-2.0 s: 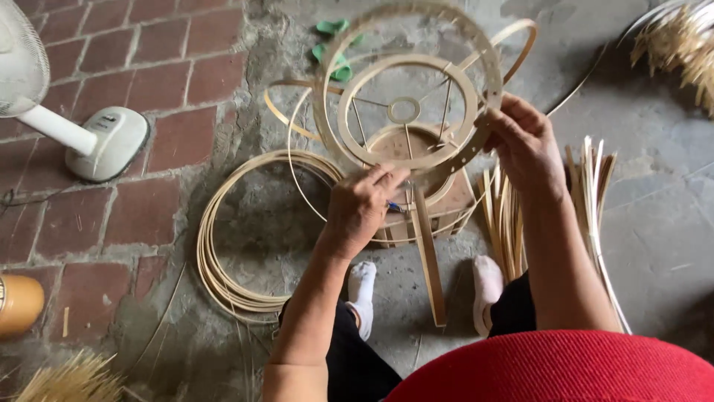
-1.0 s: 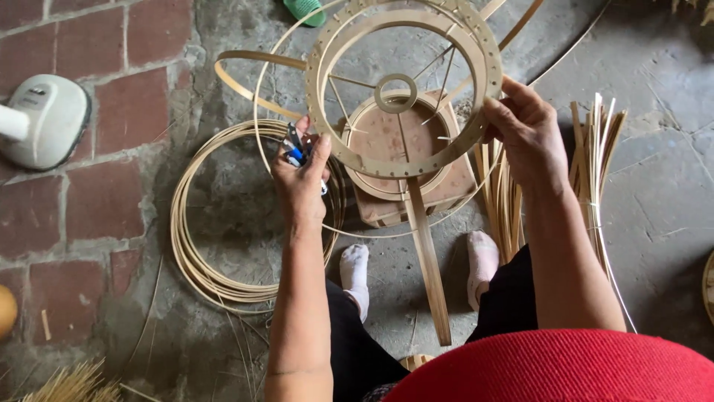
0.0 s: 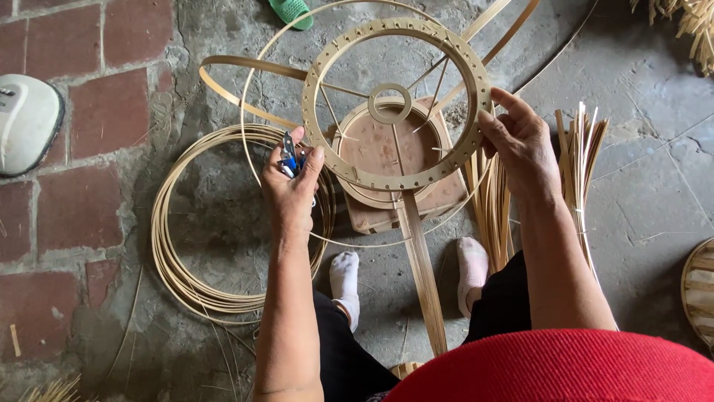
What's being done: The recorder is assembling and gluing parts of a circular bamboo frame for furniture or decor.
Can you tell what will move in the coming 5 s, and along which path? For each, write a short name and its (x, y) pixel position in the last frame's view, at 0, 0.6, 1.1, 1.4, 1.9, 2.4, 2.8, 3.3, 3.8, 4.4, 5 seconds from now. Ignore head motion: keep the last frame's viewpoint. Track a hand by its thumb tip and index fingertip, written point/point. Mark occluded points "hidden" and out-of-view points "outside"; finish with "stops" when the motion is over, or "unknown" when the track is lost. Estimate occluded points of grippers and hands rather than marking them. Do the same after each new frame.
perforated wooden ring: (397, 104) (392, 106) (379, 93) (379, 93) (382, 96) (383, 103) (384, 103) (390, 110) (385, 106) (371, 113) (373, 115)
bamboo lampshade frame with hoops: (389, 115) (387, 118) (374, 109) (374, 109) (376, 112) (378, 117) (380, 117) (388, 122) (382, 119) (372, 124) (380, 123)
blue pen and metal clipper bunch: (291, 163) (294, 165) (269, 165) (262, 169) (274, 163) (282, 167) (284, 165) (290, 165) (288, 162) (269, 166) (272, 173)
left hand: (320, 150)/(304, 131) (321, 154)/(302, 137) (291, 149)/(289, 150) (287, 148)/(283, 150) (302, 147)/(283, 128) (310, 152)/(288, 127) (311, 152)/(288, 129) (319, 157)/(299, 131) (315, 156)/(294, 131) (294, 158)/(281, 155) (291, 163)/(284, 166)
right hand: (484, 115)/(490, 94) (483, 115)/(487, 92) (508, 98)/(505, 83) (501, 98)/(490, 86) (490, 104)/(488, 76) (486, 110)/(486, 82) (489, 110)/(488, 80) (489, 122)/(488, 95) (492, 118)/(491, 90) (468, 118)/(469, 97) (472, 125)/(465, 106)

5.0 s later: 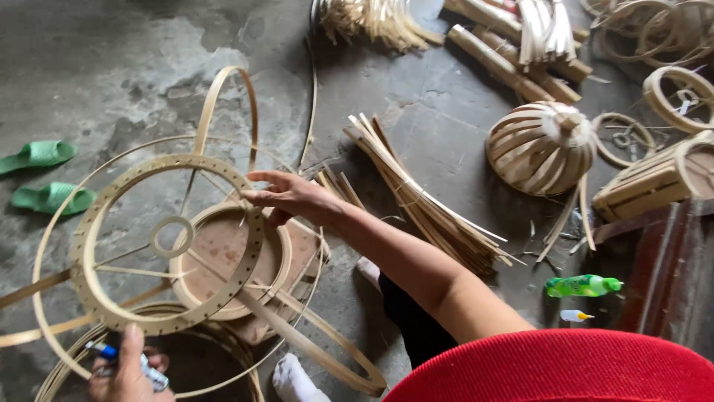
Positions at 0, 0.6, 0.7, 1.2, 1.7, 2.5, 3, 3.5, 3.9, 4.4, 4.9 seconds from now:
perforated wooden ring: (170, 243) (164, 220) (163, 220) (166, 225) (159, 231) (192, 206) (182, 209) (176, 216) (179, 220) (175, 222) (166, 227)
bamboo lampshade frame with hoops: (182, 243) (167, 232) (168, 233) (168, 241) (163, 244) (190, 215) (178, 226) (177, 230) (177, 229) (174, 231) (165, 239)
blue pen and metal clipper bunch: (121, 358) (121, 330) (128, 331) (151, 336) (139, 347) (150, 334) (149, 339) (148, 340) (144, 342) (149, 346) (145, 351)
left hand: (135, 334)/(132, 340) (136, 304)/(136, 312) (145, 305)/(145, 311) (163, 310)/(162, 312) (154, 320)/(153, 323) (169, 302)/(160, 305) (166, 309)/(163, 311) (167, 311)/(163, 312) (164, 311)/(163, 314) (168, 314)/(167, 318) (162, 318)/(159, 322)
right hand: (250, 195)/(247, 178) (251, 184)/(241, 165) (252, 179)/(241, 162) (249, 171)/(237, 159) (248, 171)/(232, 154) (265, 167)/(250, 149) (262, 168)/(250, 154) (259, 169)/(244, 155) (255, 172)/(242, 154) (250, 174)/(236, 155) (248, 170)/(236, 154)

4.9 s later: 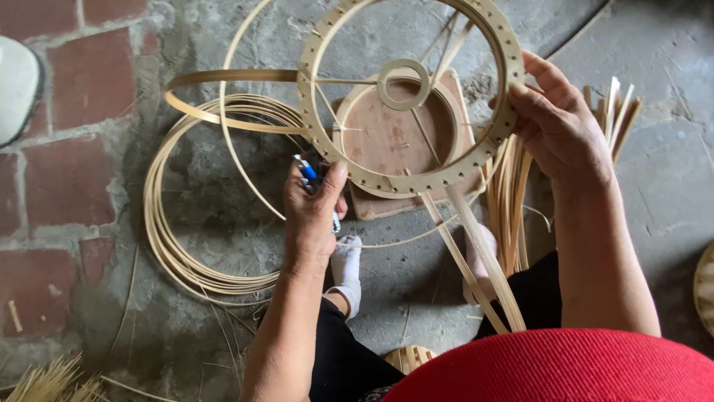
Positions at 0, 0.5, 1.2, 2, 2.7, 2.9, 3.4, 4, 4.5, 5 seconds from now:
perforated wooden ring: (411, 87) (405, 78) (407, 79) (405, 79) (407, 87) (407, 87) (407, 88) (410, 92) (414, 97) (415, 101)
left hand: (341, 165)/(332, 163) (336, 159)/(326, 158) (337, 157)/(325, 149) (337, 158)/(324, 153) (340, 162)/(328, 155) (340, 162)/(328, 157) (341, 163)/(332, 160) (343, 167)/(334, 169) stops
right hand: (521, 87)/(514, 54) (502, 194)/(486, 178) (490, 208)/(473, 167) (503, 189)/(493, 147) (517, 170)/(508, 127) (518, 166)/(513, 124) (522, 152)/(516, 112) (539, 123)/(527, 87) (546, 111)/(528, 76) (552, 97)/(521, 67)

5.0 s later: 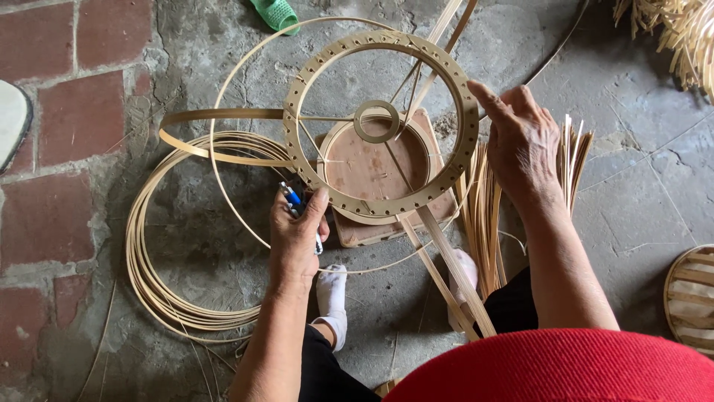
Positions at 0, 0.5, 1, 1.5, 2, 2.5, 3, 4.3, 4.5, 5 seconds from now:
perforated wooden ring: (382, 123) (386, 125) (389, 127) (384, 115) (385, 111) (364, 118) (356, 104) (387, 102) (389, 105) (398, 99)
bamboo lampshade frame with hoops: (376, 132) (379, 134) (382, 136) (378, 129) (375, 133) (359, 133) (351, 115) (377, 110) (378, 115) (383, 115)
blue pen and metal clipper bunch: (295, 202) (297, 204) (300, 205) (294, 197) (285, 196) (272, 203) (265, 195) (294, 189) stops
left hand: (324, 191)/(314, 193) (327, 194)/(318, 192) (330, 195)/(320, 192) (323, 191)/(312, 188) (317, 195)/(304, 190) (303, 194)/(292, 195) (297, 183)/(286, 184) (327, 182)/(318, 179) (326, 186)/(316, 180) (330, 182)/(321, 175)
right hand: (499, 113)/(469, 89) (499, 104)/(464, 81) (499, 99)/(474, 71) (483, 121)/(475, 97) (460, 137)/(457, 134) (446, 120)/(440, 122) (505, 97)/(489, 101) (477, 113)/(457, 104) (474, 118)/(458, 110) (484, 123)/(474, 113)

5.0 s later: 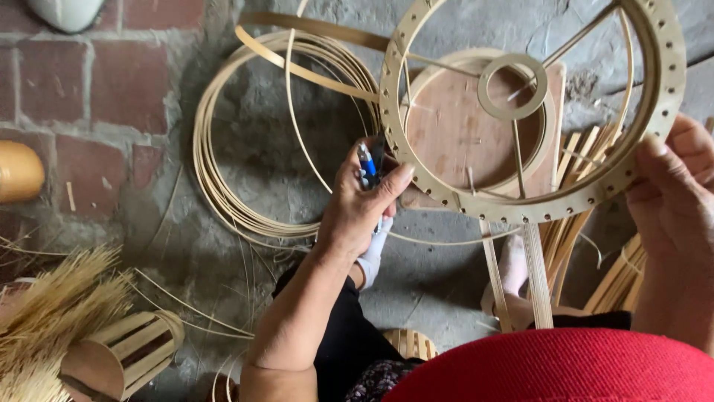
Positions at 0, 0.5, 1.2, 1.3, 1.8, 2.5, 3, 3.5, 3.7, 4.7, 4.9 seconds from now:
perforated wooden ring: (532, 80) (544, 91) (538, 96) (530, 90) (510, 87) (486, 82) (482, 89) (483, 92) (483, 92) (477, 89) (473, 86)
bamboo lampshade frame with hoops: (502, 98) (512, 107) (510, 111) (504, 106) (492, 99) (471, 95) (469, 99) (473, 102) (472, 102) (468, 99) (465, 98)
blue pen and metal clipper bunch: (368, 169) (374, 175) (375, 180) (370, 177) (359, 176) (347, 173) (349, 174) (349, 176) (349, 176) (344, 176) (340, 176)
left hand: (408, 172)/(400, 154) (416, 186)/(406, 169) (417, 192)/(406, 169) (413, 193)/(403, 167) (404, 183)/(389, 151) (393, 172)/(375, 145) (392, 174)/(377, 150) (394, 177)/(379, 150) (394, 178)/(378, 149) (390, 177)/(372, 149) (385, 176)/(368, 151)
right hand: (646, 142)/(634, 121) (654, 160)/(653, 160) (647, 154)/(637, 131) (645, 155)/(636, 143) (620, 136)/(618, 117) (604, 122)/(594, 95) (649, 88)/(672, 42) (654, 66)/(625, 44) (664, 69)/(632, 47) (679, 91)/(645, 75) (666, 101)/(634, 84)

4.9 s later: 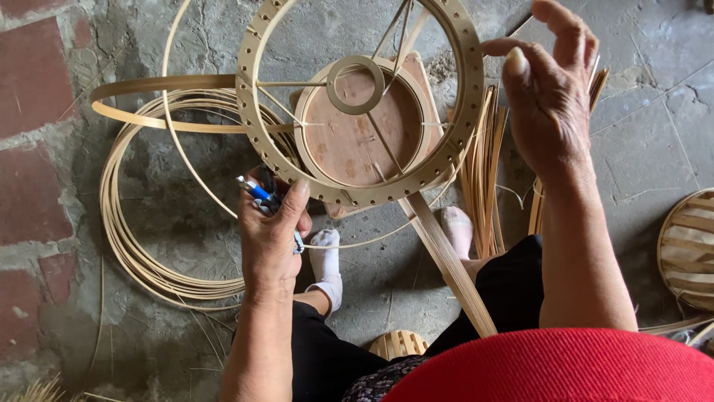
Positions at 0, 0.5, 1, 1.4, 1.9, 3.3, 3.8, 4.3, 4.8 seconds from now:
perforated wooden ring: (359, 85) (348, 84) (349, 83) (350, 83) (353, 79) (342, 80) (350, 82) (359, 78) (371, 73)
bamboo lampshade frame with hoops: (356, 97) (344, 98) (346, 96) (348, 95) (350, 92) (338, 93) (345, 94) (351, 91) (361, 89)
blue pen and metal clipper bunch: (261, 197) (251, 200) (251, 198) (250, 196) (252, 191) (246, 191) (251, 190) (255, 184) (264, 178)
left hand: (303, 185)/(285, 166) (291, 188)/(276, 174) (293, 186)/(276, 173) (293, 184)/(278, 170) (295, 178)/(278, 169) (287, 178)/(270, 164) (292, 175)/(274, 160) (297, 171)/(279, 155) (305, 167)/(291, 158)
right hand: (506, 60)/(488, 52) (497, 73)/(475, 65) (494, 83)/(478, 82) (496, 97)/(479, 94) (488, 107)/(476, 108) (443, 156)/(444, 152) (436, 173)/(432, 165) (424, 185)/(428, 173) (426, 185)/(428, 174)

